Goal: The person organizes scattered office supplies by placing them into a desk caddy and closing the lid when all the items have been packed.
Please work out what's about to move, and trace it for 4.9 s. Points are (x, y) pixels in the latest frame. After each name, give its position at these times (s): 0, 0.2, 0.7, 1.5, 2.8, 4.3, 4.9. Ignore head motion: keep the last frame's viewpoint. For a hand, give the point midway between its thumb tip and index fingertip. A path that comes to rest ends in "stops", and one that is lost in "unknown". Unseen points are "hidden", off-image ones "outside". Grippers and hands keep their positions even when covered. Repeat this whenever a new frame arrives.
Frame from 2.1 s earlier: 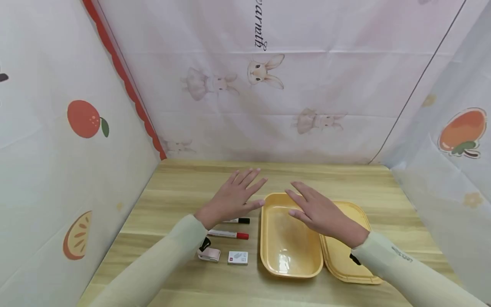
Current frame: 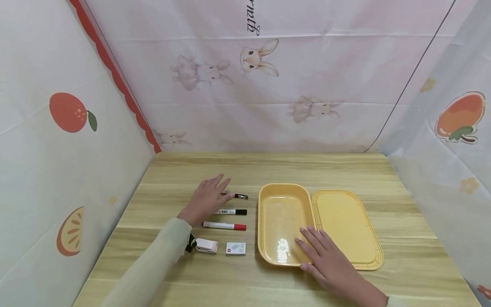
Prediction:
thin black gel pen: (232, 194) (232, 194) (230, 195) (229, 195) (254, 182) (283, 197) (283, 198)
left hand: (229, 187) (225, 189) (215, 190) (211, 196) (233, 188) (265, 197) (264, 197)

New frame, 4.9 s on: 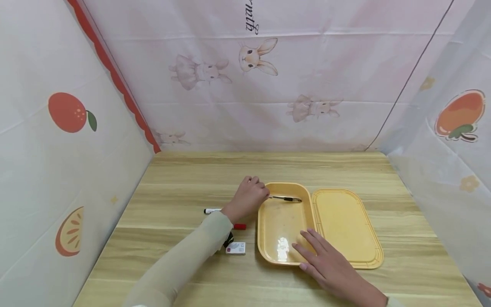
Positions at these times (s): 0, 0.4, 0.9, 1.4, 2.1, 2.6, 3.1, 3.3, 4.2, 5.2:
white marker with black cap: (214, 211) (214, 211) (214, 211) (214, 211) (214, 211) (214, 211) (214, 211) (214, 211) (216, 208) (214, 199)
left hand: (264, 196) (262, 197) (265, 194) (257, 191) (244, 194) (229, 197) (218, 203) (214, 205) (207, 212) (207, 206)

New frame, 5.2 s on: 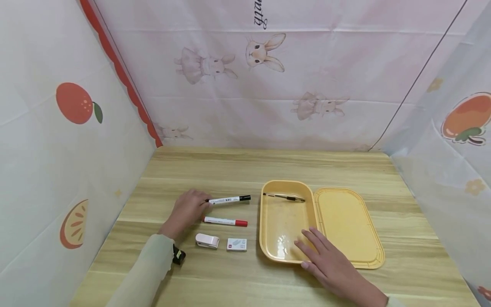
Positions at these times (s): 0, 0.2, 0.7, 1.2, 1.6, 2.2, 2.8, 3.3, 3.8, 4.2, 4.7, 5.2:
white marker with black cap: (228, 200) (231, 197) (241, 192) (253, 193) (266, 194) (278, 198) (287, 200) (289, 203) (288, 204) stops
left hand: (209, 202) (212, 200) (220, 196) (232, 195) (244, 195) (258, 198) (268, 199) (271, 200) (268, 203) (268, 203) (270, 201) (272, 198)

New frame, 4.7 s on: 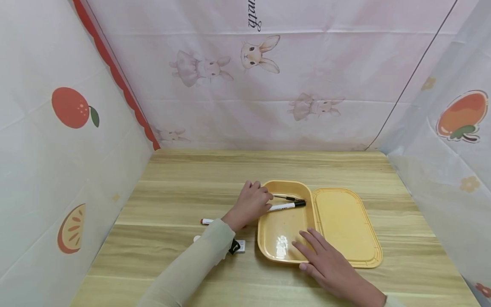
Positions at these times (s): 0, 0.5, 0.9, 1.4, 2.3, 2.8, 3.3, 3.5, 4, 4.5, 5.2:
white marker with red cap: (208, 222) (208, 222) (208, 222) (208, 222) (208, 222) (208, 222) (208, 222) (208, 222) (223, 223) (222, 223) (220, 215)
left hand: (268, 202) (269, 199) (263, 198) (250, 201) (228, 209) (217, 216) (209, 217) (206, 217) (205, 220) (205, 223) (202, 218)

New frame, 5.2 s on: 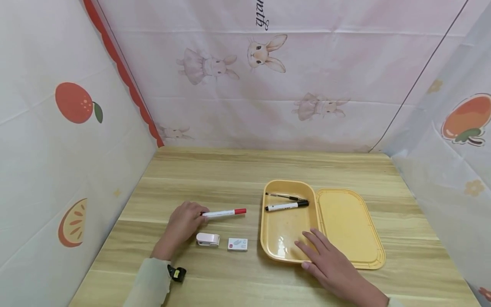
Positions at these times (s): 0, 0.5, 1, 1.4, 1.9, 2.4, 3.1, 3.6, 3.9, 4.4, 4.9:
white marker with red cap: (223, 213) (232, 203) (246, 200) (258, 196) (274, 198) (285, 208) (289, 210) (289, 213) (305, 232) stops
left hand: (205, 216) (212, 208) (227, 204) (238, 200) (253, 201) (264, 206) (272, 209) (268, 213) (268, 212) (271, 210) (275, 204)

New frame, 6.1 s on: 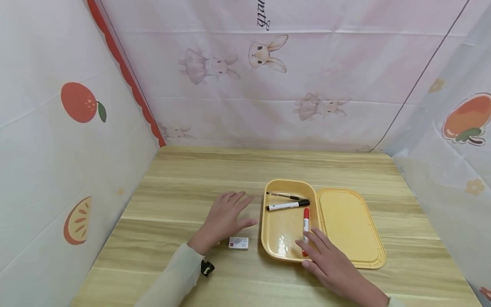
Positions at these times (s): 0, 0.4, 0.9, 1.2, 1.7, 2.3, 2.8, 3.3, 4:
small pink stapler: (207, 238) (207, 238) (207, 238) (207, 238) (207, 238) (205, 239) (206, 234) (219, 219) (249, 206)
left hand: (252, 207) (235, 211) (219, 216) (209, 220) (201, 232) (202, 238) (201, 233) (212, 217) (242, 205)

